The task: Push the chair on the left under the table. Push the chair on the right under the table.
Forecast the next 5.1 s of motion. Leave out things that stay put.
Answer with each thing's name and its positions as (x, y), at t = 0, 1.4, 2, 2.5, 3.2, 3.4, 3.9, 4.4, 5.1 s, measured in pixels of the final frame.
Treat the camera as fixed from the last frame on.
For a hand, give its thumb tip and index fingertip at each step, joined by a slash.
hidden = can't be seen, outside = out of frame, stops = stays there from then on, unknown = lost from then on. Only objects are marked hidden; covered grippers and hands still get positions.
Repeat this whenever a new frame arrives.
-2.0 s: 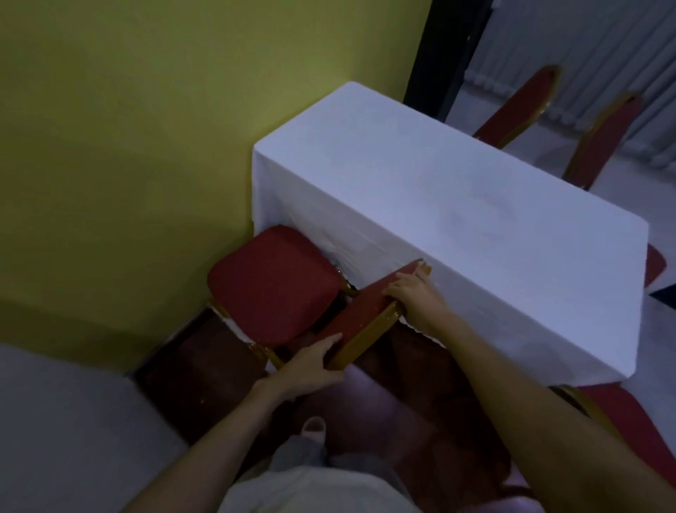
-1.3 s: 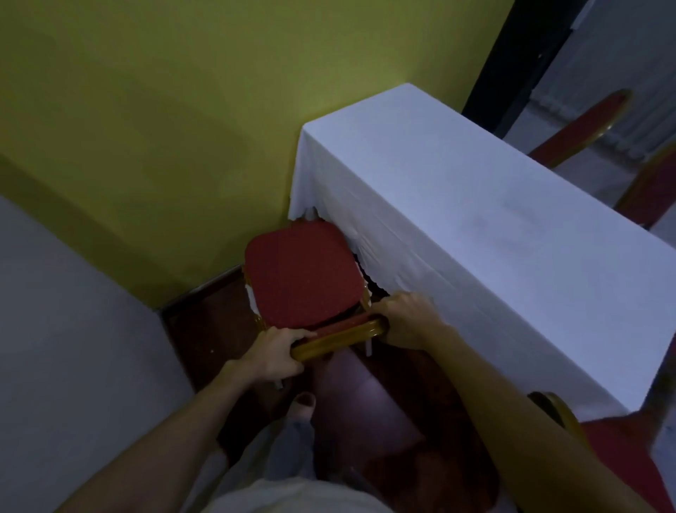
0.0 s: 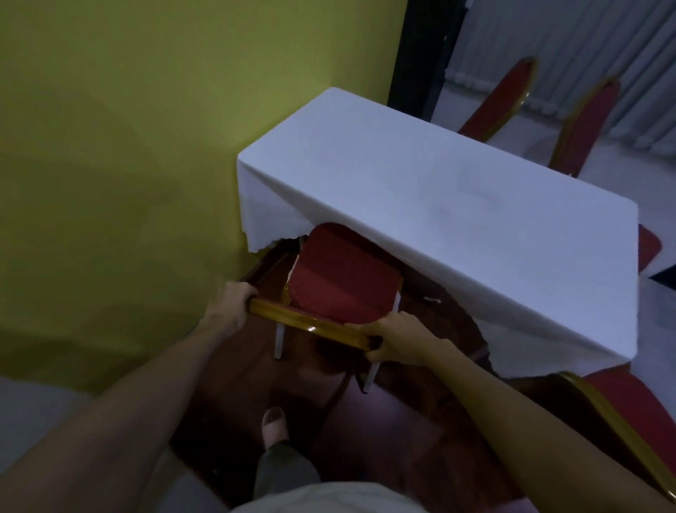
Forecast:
red chair with gold frame: (330, 296) (290, 259) (291, 262) (309, 274) stops
red chair with gold frame: (618, 418) (618, 418) (618, 418) (618, 418) (618, 418) (618, 418) (612, 462) (614, 482) (498, 459)
left hand: (247, 306)/(262, 293) (202, 220)/(224, 218) (194, 218)/(213, 220) (280, 228)/(293, 212) (587, 436)/(593, 389) (641, 485)/(655, 436) (618, 465)/(640, 454) (631, 470)/(642, 465) (468, 435)/(486, 411)
right hand: (365, 351)/(342, 318) (291, 269)/(277, 245) (283, 271)/(275, 246) (328, 283)/(353, 256) (667, 506)/outside outside outside outside outside/(497, 482)

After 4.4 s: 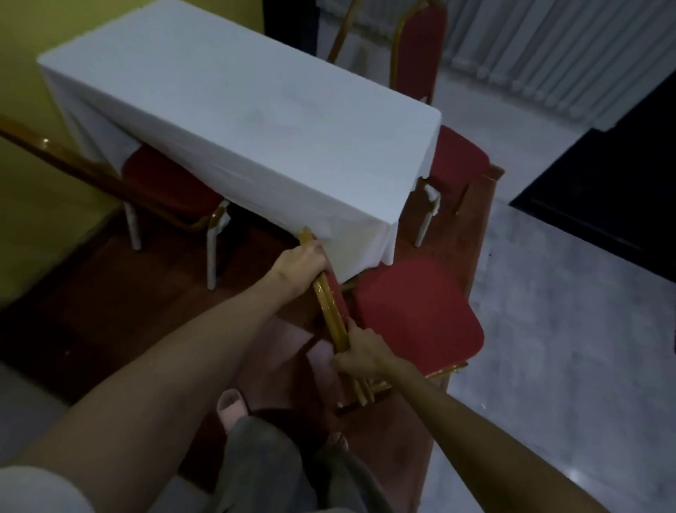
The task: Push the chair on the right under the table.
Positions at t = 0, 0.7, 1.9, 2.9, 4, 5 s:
red chair with gold frame: (382, 323) (292, 317) (194, 268) (235, 235) (224, 226) (289, 216)
left hand: (311, 271)/(328, 271) (169, 255)/(197, 240) (36, 282)/(50, 251) (127, 197)/(158, 192) (136, 211)/(166, 195) (381, 189)/(365, 174)
right hand: (332, 360)/(343, 326) (150, 349)/(207, 295) (118, 337)/(120, 280) (242, 250)/(222, 225) (245, 250)/(224, 224) (444, 210)/(451, 191)

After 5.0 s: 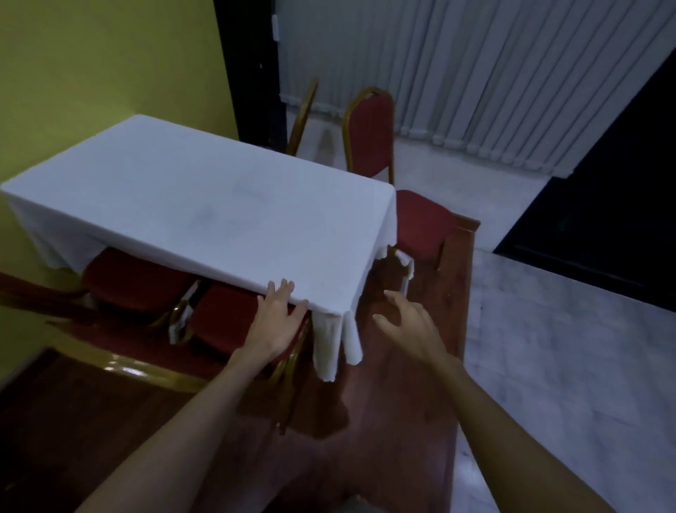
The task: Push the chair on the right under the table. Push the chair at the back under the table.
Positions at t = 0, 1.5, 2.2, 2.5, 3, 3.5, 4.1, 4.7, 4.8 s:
red chair with gold frame: (302, 118) (302, 118) (302, 118) (302, 118) (302, 118) (302, 118) (302, 118) (292, 109) (293, 108)
left hand: (305, 299)/(293, 281) (516, 148)/(504, 144) (480, 107)/(464, 106) (469, 99)/(454, 99) (438, 98)/(424, 100) (388, 74)/(375, 77) (327, 84)/(312, 81) (311, 99)/(305, 102) (313, 97)/(308, 101)
right hand: (376, 315)/(386, 290) (545, 134)/(543, 126) (493, 97)/(485, 91) (474, 90)/(464, 84) (437, 82)/(424, 77) (385, 61)/(372, 54) (324, 81)/(305, 74) (319, 85)/(308, 88) (322, 84)/(311, 88)

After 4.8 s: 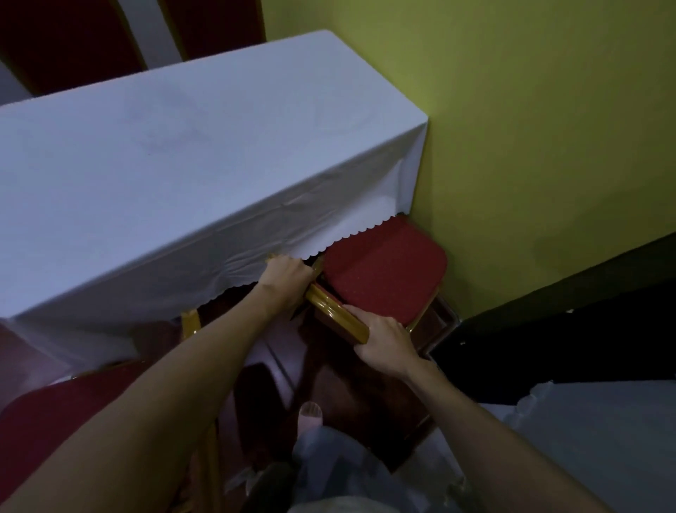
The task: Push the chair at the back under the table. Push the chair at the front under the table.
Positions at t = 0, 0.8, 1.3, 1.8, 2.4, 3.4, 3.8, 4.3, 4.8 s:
red chair with gold frame: (359, 286) (318, 300) (329, 270) (366, 250) (380, 239) stops
red chair with gold frame: (95, 413) (95, 413) (95, 413) (95, 413) (95, 413) (95, 413) (95, 413) (155, 471) (234, 471)
left hand: (301, 284)/(309, 281) (317, 362)/(315, 341) (307, 316)/(319, 286) (362, 283)/(368, 258) (381, 270)/(383, 245) (378, 232)/(348, 212) (252, 372)/(194, 357) outside/(201, 473) outside/(280, 496)
right hand: (358, 345)/(342, 302) (381, 336)/(354, 315) (399, 280)/(377, 268) (441, 252)/(420, 243) (454, 234)/(433, 228) (462, 183)/(443, 163) (309, 279)/(270, 260) (223, 368)/(192, 377) (283, 371)/(267, 379)

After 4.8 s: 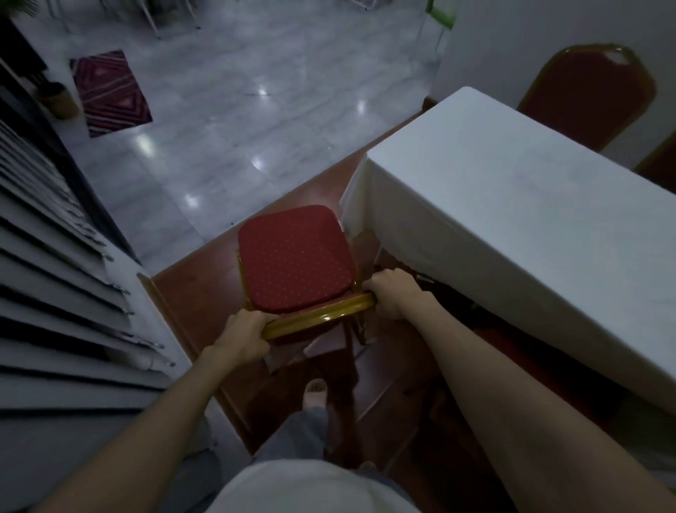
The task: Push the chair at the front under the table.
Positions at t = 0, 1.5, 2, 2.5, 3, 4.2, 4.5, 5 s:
red chair with gold frame: (304, 283) (391, 318) (406, 292) (411, 284) (409, 285) stops
left hand: (262, 340)/(291, 316) (319, 303)/(325, 301) (349, 245)/(352, 252) (355, 226)/(357, 236) (351, 231)/(355, 237) (344, 233)/(347, 242) stops
right hand: (376, 302)/(366, 294) (409, 408)/(439, 401) (427, 338)/(427, 308) (435, 314)/(433, 289) (437, 316)/(435, 292) (428, 317)/(429, 294) stops

